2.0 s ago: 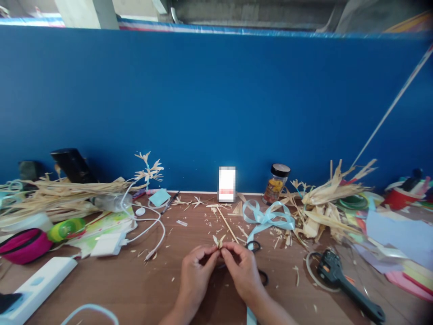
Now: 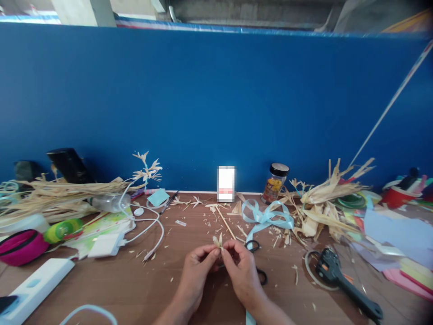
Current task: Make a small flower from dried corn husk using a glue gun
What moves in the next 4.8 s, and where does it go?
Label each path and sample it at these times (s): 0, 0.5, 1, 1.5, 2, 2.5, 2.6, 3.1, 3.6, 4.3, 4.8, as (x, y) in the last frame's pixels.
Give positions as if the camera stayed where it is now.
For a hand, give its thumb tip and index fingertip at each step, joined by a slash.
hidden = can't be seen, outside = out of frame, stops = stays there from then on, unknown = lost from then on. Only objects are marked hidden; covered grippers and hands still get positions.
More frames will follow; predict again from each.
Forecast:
small corn husk flower: (219, 243) (217, 241) (214, 241) (218, 243) (218, 243) (220, 241) (220, 242) (221, 241) (221, 243) (229, 254) (225, 248)
left hand: (219, 251)/(221, 248) (219, 251)/(221, 249) (219, 248)/(221, 250) (220, 252)/(221, 257) (221, 252)/(221, 253) (221, 252)/(222, 253) (221, 251)/(222, 253) (221, 251)/(222, 249) (219, 249)/(218, 251) (229, 261)/(227, 260) (228, 258)/(231, 254)
right hand: (223, 249)/(222, 252) (222, 249)/(220, 251) (226, 247)/(223, 246) (225, 247)/(222, 252) (224, 245)/(223, 251) (224, 244)/(224, 251) (225, 244)/(224, 252) (226, 243)/(225, 250) (239, 231)/(238, 237) (243, 241)/(243, 250) (230, 250)/(230, 256)

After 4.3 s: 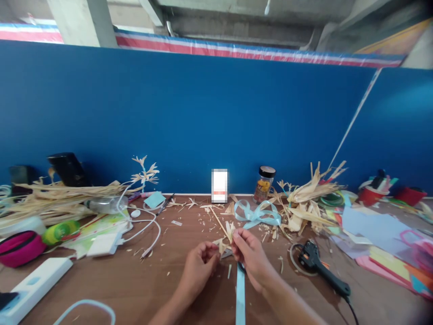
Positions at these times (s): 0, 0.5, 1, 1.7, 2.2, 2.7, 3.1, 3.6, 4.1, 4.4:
small corn husk flower: (221, 246) (218, 241) (214, 238) stops
black hot glue gun: (315, 261) (315, 261) (315, 261) (323, 254) (325, 237) (246, 247) (236, 248) stops
left hand: (221, 253)/(220, 253) (220, 249)/(223, 247) (217, 246)/(216, 245) (216, 246)/(215, 246) (217, 247)/(215, 246) (214, 244)/(214, 248) (215, 245)/(215, 250) stops
right hand: (234, 233)/(234, 241) (222, 242)/(222, 249) (258, 265)/(252, 262) (336, 268)/(329, 252) (327, 253)/(324, 254) (250, 260)/(252, 273) (243, 256)/(243, 275) stops

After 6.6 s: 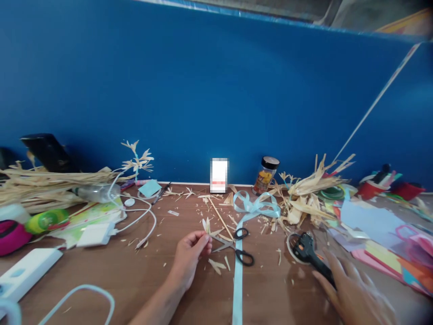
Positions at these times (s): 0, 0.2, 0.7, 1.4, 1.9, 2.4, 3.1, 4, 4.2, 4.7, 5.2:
small corn husk flower: (206, 227) (207, 227) (206, 227) (203, 226) (205, 226) (214, 232) (215, 232) (213, 231) (212, 231) (214, 233) (215, 234)
corn husk petal piece: (216, 266) (216, 266) (214, 268) (215, 235) (216, 232) hidden hidden hidden hidden hidden hidden
left hand: (209, 235)/(210, 237) (209, 236)/(210, 237) (209, 235)/(209, 235) (207, 234)/(206, 233) (209, 235)/(208, 234) (217, 240)/(218, 241) (217, 242)/(221, 240) (214, 239)/(217, 240) stops
right hand: (315, 273)/(317, 254) (279, 295)/(267, 275) (222, 269)/(221, 267) (217, 248)/(218, 235) (217, 235)/(218, 237) (219, 236)/(221, 239) (220, 235)/(221, 239) (216, 240)/(217, 234) (216, 240)/(216, 240) stops

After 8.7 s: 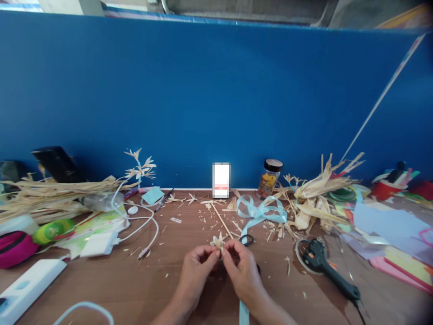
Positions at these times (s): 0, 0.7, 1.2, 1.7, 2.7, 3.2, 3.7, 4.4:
left hand: (220, 252)/(219, 255) (220, 254)/(221, 257) (222, 256)/(226, 255) (221, 254)/(228, 249) (218, 251)/(220, 255) (217, 250)/(217, 258) (219, 254)/(218, 262) (221, 254)/(226, 256)
right hand: (223, 251)/(222, 256) (222, 251)/(220, 256) (223, 250)/(221, 255) (224, 251)/(218, 251) (224, 253)/(217, 253) (224, 251)/(217, 252) (232, 244)/(228, 247) (224, 249)/(223, 250)

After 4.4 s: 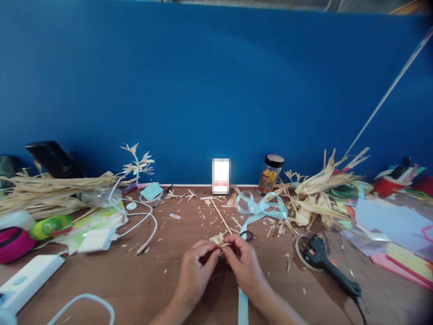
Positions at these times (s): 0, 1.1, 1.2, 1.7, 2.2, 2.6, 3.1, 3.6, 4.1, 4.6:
small corn husk flower: (219, 241) (220, 243) (220, 243) (219, 242) (219, 242) (221, 244) (222, 244) stops
left hand: (220, 251)/(226, 253) (220, 250)/(224, 248) (220, 250)/(224, 249) (217, 250)/(221, 252) (218, 251)/(222, 251) (217, 251)/(221, 254) (221, 250)/(221, 263) (220, 251)/(223, 263) (217, 254)/(225, 257) (219, 252)/(224, 256)
right hand: (223, 246)/(222, 247) (223, 246)/(218, 245) (223, 246)/(217, 245) (221, 248)/(216, 245) (221, 247)/(216, 245) (222, 249)/(217, 247) (230, 239)/(223, 236) (228, 242)/(224, 243) (228, 241)/(229, 249) (227, 240)/(228, 249)

